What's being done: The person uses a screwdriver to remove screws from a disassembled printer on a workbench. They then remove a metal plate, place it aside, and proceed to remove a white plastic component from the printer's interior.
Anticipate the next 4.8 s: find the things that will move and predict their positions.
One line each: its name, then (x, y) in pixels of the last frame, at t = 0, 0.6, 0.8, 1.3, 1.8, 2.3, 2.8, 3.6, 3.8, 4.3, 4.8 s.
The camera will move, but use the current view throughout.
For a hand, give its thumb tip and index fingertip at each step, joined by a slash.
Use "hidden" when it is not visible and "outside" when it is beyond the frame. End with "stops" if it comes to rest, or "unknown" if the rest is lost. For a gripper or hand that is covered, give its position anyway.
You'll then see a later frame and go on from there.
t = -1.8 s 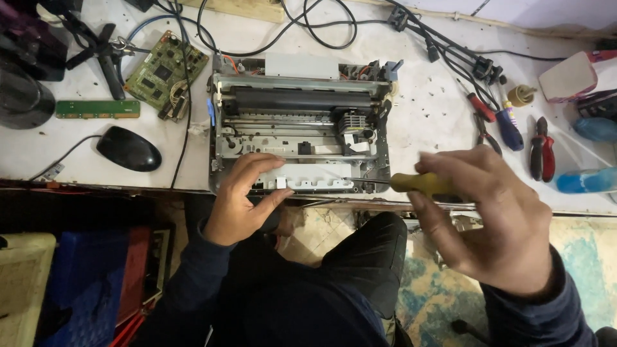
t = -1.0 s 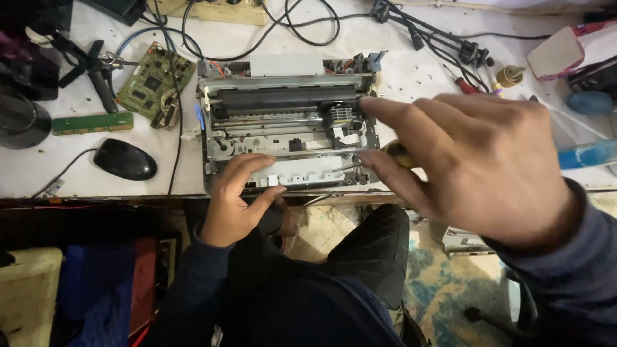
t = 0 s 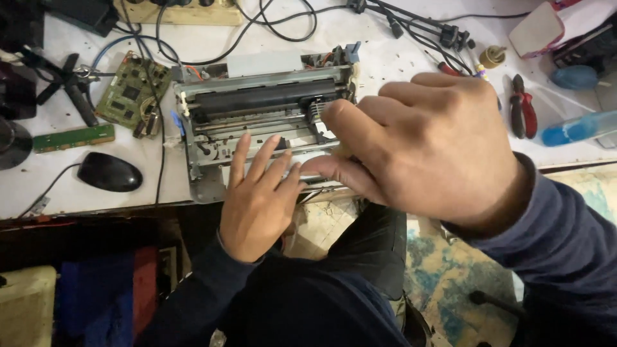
yellow-handled screwdriver: (344, 151) (361, 145) (357, 139) (353, 137) (359, 135) (357, 134) (354, 146) (349, 136) (365, 140) (355, 138) (363, 132)
left hand: (303, 181)/(299, 168) (300, 178)/(299, 170) (300, 178)/(298, 170) (299, 178)/(297, 169) (302, 202)/(298, 169) (242, 194)/(223, 151) (236, 194)/(228, 175) (243, 201)/(223, 174) (243, 202)/(224, 173) (244, 200)/(227, 174) (246, 201)/(232, 174)
right hand: (299, 173)/(351, 128) (314, 162)/(356, 103) (345, 128)/(358, 109) (307, 145)/(349, 93) (309, 133)/(354, 85) (339, 126)/(357, 103) (342, 139)/(365, 108) (353, 136)/(352, 74) (361, 128)/(381, 84) (346, 135)/(363, 99) (327, 143)/(362, 89)

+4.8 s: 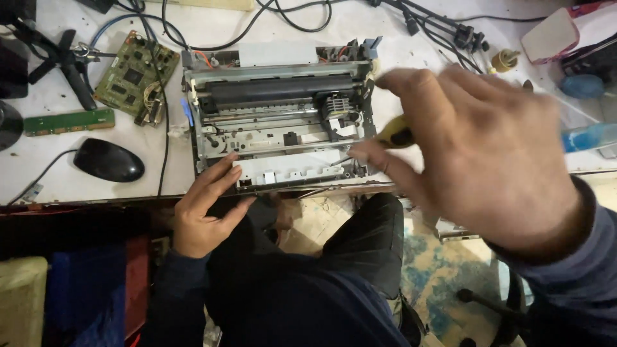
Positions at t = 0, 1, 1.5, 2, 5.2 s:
yellow-handled screwdriver: (393, 134) (389, 134) (383, 145) (607, 112) (515, 96)
left hand: (252, 197)/(240, 169) (246, 189)/(240, 171) (246, 190)/(242, 174) (248, 182)/(245, 162) (149, 209)/(117, 176)
right hand: (355, 143)/(395, 89) (363, 113)/(409, 117) (367, 121)/(392, 133) outside (534, 97)/(554, 93)

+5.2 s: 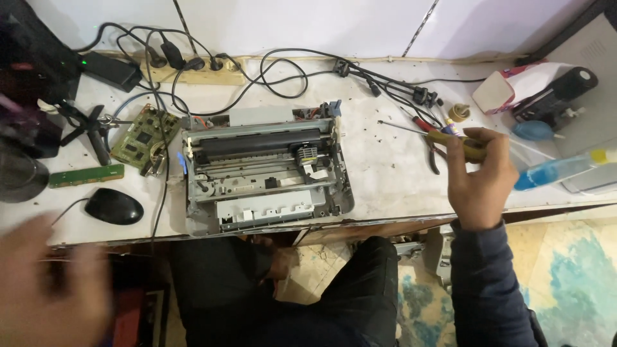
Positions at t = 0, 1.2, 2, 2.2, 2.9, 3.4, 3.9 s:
yellow-handled screwdriver: (442, 139) (459, 213) (453, 223) (451, 224) (401, 219) (252, 190) (222, 189)
small metal screw: hidden (338, 182) (326, 202) (326, 205) (275, 211) (195, 216) (175, 218)
left hand: (133, 233)/(111, 206) (333, 186)/(336, 182) (324, 209)/(326, 197) (325, 211)/(330, 202) (268, 233)/(263, 187) (170, 228)/(175, 242) (184, 224)/(182, 218)
right hand: (455, 139)/(470, 136) (511, 227)/(533, 219) (507, 234)/(528, 229) (502, 233)/(524, 226) (442, 227)/(473, 211) (266, 191)/(264, 161) (231, 189)/(222, 162)

